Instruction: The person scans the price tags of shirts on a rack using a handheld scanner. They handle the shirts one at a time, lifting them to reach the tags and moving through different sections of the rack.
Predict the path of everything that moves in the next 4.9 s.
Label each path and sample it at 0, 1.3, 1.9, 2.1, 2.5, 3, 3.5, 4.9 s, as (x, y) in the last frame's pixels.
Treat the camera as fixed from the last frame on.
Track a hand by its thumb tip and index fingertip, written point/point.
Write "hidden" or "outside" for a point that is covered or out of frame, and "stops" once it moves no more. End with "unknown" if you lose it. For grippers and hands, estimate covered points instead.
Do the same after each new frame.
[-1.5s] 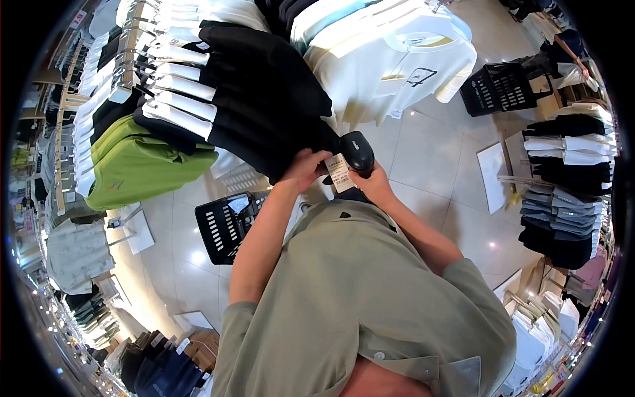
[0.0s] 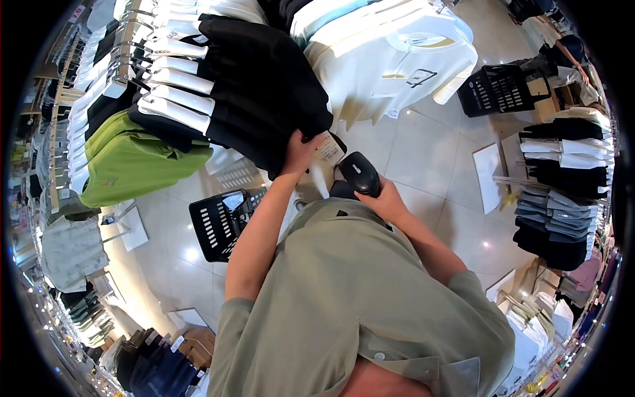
black handheld barcode scanner: (360, 174) (370, 158) (361, 141) (364, 136) (371, 129) (333, 168) (260, 175) (177, 191)
black plastic shopping basket: (224, 224) (224, 224) (224, 224) (224, 224) (224, 224) (224, 224) (206, 241) (171, 241)
black T-shirt: (280, 77) (254, 64) (253, 48) (252, 46) (243, 21) hidden hidden hidden
left hand: (323, 133)/(319, 130) (333, 157)/(334, 147) (268, 63)/(248, 70) (255, 57)/(242, 65) (266, 21)/(260, 24) (231, 205)/(226, 203) (238, 242)/(236, 241) (107, 199)/(102, 196)
right hand: (357, 195)/(360, 176) (364, 177)/(367, 163) (357, 162)/(356, 142) (360, 159)/(357, 137) (359, 152)/(361, 134) (319, 183)/(313, 165) (261, 198)/(257, 180) (180, 207)/(179, 197)

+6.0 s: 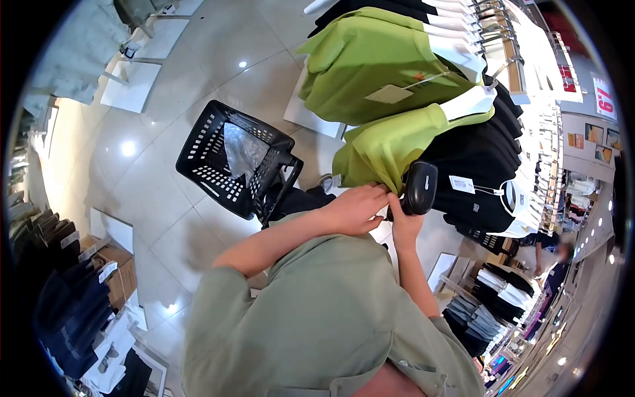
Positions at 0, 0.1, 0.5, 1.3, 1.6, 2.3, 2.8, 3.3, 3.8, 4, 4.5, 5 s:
black handheld barcode scanner: (420, 188) (418, 182) (424, 170) (389, 198) (386, 216) (393, 223) (387, 214) (373, 195) (381, 150) (373, 107) (365, 91) (358, 93)
black plastic shopping basket: (236, 160) (236, 160) (236, 160) (236, 160) (236, 160) (236, 160) (236, 160) (236, 160) (236, 160) (236, 160) (236, 160) (177, 109)
lime green T-shirt with orange logo: (402, 142) (395, 143) (389, 141) (365, 89) (369, 89) (355, 86) (406, 108) (405, 102) (410, 99) (424, 98) (418, 91) (392, 90)
left hand: (379, 219)/(390, 201) (376, 220)/(391, 201) (327, 175)/(323, 165) (343, 152)/(345, 160) (348, 147)/(350, 156) (357, 175)/(349, 175) (339, 144)/(343, 128) (334, 85)/(334, 68) (344, 113)/(346, 97) (342, 107)/(342, 89) (259, 123)/(248, 109) (218, 98)/(211, 101)
right hand: (389, 197)/(398, 189) (393, 188)/(401, 185) (397, 178)/(405, 170) (380, 216)/(386, 202) (384, 236)/(388, 223) (390, 240)/(394, 229) (381, 231)/(387, 216) (365, 213)/(372, 197) (370, 164)/(378, 141) (375, 123)/(385, 106) (372, 110)/(381, 89) (354, 104)/(367, 93)

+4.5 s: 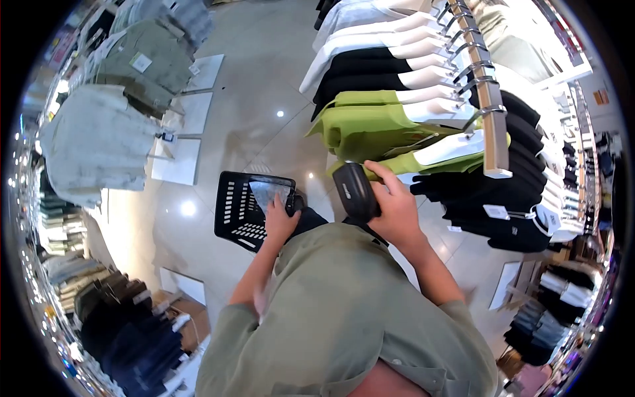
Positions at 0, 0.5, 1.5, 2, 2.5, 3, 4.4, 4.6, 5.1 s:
black handheld barcode scanner: (355, 192) (351, 193) (353, 196) (346, 186) (360, 221) (365, 221) (324, 211) (326, 211) (325, 227)
black plastic shopping basket: (253, 208) (221, 190) (249, 120) stops
lime green T-shirt with orange logo: (412, 164) (385, 169) (402, 173) (410, 171) (391, 195) hidden (370, 165) stops
lime green T-shirt with triangle logo: (377, 127) (377, 127) (377, 127) (367, 142) (343, 150) (348, 154) (339, 121) stops
left hand: (292, 209)/(280, 198) (254, 188)/(248, 190) (270, 146)/(271, 132) (316, 166)/(320, 155) (296, 215)/(303, 209) (306, 199)/(316, 189) (303, 163)/(311, 174) (301, 165)/(308, 174) (301, 207)/(309, 196)
right hand: (366, 206)/(368, 187) (349, 205)/(358, 192) (352, 209)/(365, 201) (329, 182)/(348, 182) (334, 206)/(348, 210) (336, 210)/(354, 212) (304, 205)/(314, 208) (303, 205)/(309, 208) (302, 225)/(309, 227)

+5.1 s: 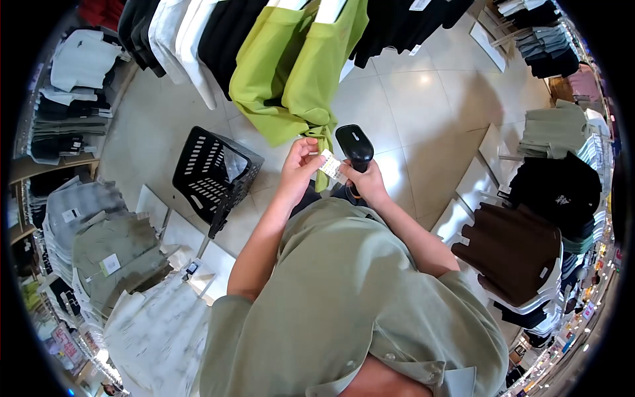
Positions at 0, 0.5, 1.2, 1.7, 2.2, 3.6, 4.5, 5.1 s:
black handheld barcode scanner: (354, 146) (372, 188) (379, 185) (359, 182) (282, 183) (266, 160) (273, 122) (276, 121)
black T-shirt: (230, 45) (230, 45) (230, 45) (230, 45) (230, 45) (233, 69) (249, 95) (261, 98)
left hand: (323, 156)/(317, 143) (321, 137)/(314, 126) (344, 161)/(342, 150) (255, 143)/(244, 130) (269, 136)/(275, 126) (228, 129)/(231, 120) (237, 155)/(241, 142) (265, 184)/(272, 175)
right hand: (340, 167)/(345, 162) (375, 211)/(373, 191) (378, 206)/(379, 186) (353, 204)/(356, 189) (271, 202)/(275, 191) (255, 186)/(262, 166) (254, 144)/(261, 137) (260, 143)/(264, 140)

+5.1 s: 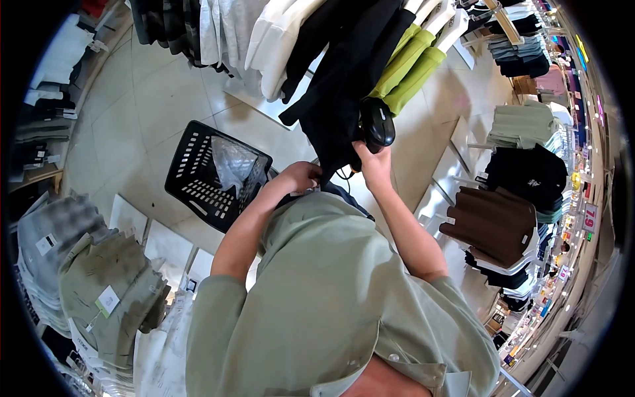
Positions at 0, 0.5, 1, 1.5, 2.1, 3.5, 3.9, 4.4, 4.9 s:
black handheld barcode scanner: (376, 123) (374, 137) (366, 177) (359, 175) (366, 169) (376, 134) (313, 123) (305, 139) (365, 166)
black plastic shopping basket: (217, 174) (217, 174) (217, 174) (217, 174) (217, 174) (207, 168) (185, 148) (177, 127) (183, 122)
black T-shirt: (339, 94) (337, 82) (335, 67) (345, 61) (346, 50) stops
left hand: (316, 182)/(321, 173) (310, 151)/(307, 154) (320, 132)/(319, 132) (316, 135)/(309, 139) (302, 125)/(301, 117) (252, 186)/(248, 196) (207, 172)/(205, 181) (189, 150)/(189, 161) (192, 146)/(190, 158)
right hand: (355, 142)/(358, 140) (355, 153)/(356, 148) (361, 201)/(364, 178) (366, 199)/(366, 182) (360, 192)/(366, 176) (373, 156)/(372, 132) (303, 148)/(306, 126) (303, 169)/(309, 142) (357, 193)/(364, 166)

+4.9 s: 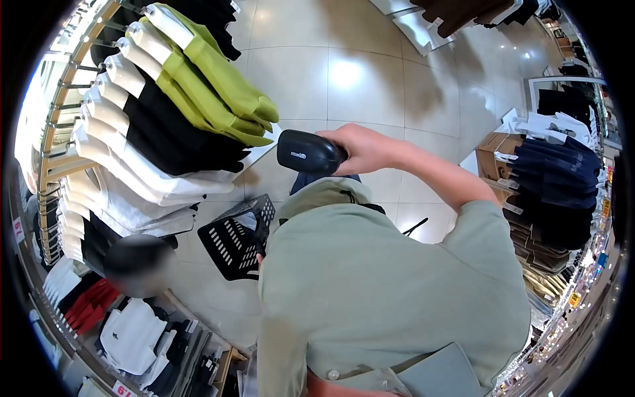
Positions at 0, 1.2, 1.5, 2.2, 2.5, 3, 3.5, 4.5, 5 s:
black handheld barcode scanner: (310, 153) (250, 207) (256, 208) (280, 189) (294, 189) (326, 179) (353, 155) (347, 124) (342, 126)
black plastic shopping basket: (236, 238) (249, 240) stops
white T-shirt: (159, 177) (159, 177) (159, 177) (159, 177) (159, 177) (190, 174) (176, 190) (193, 198) (191, 197)
left hand: (254, 252)/(264, 254) (387, 227)/(390, 225) (380, 243)/(383, 240) (298, 255)/(304, 253) (278, 224)/(281, 220) (258, 170)/(251, 165) (237, 171)/(232, 170) (249, 197)/(251, 197) (252, 189)/(252, 189)
right hand: (332, 174)/(310, 152) (276, 210)/(262, 208) (279, 214)/(264, 208) (303, 204)/(281, 189) (312, 209)/(296, 190) (338, 199)/(324, 177) (362, 176)/(351, 154) (359, 141)/(353, 125) (359, 140)/(351, 126)

